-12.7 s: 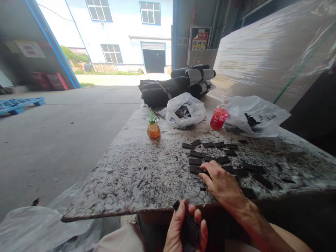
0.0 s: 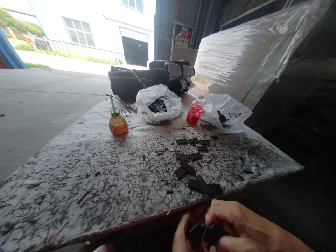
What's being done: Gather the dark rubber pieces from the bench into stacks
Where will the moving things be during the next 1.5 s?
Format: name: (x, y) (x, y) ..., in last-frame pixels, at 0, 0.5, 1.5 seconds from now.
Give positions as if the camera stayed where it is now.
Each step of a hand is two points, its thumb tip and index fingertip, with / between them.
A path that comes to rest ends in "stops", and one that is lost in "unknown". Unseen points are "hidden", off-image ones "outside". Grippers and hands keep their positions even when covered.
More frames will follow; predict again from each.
stack of dark rubber pieces: (195, 237) (199, 231) (200, 226)
bunch of dark rubber pieces: (204, 186) (201, 183) (206, 175)
left hand: (191, 208)/(198, 208) (190, 208)/(201, 209) (195, 209)/(205, 205)
right hand: (224, 251)/(211, 233) (206, 187)/(203, 179) (205, 179)/(213, 181)

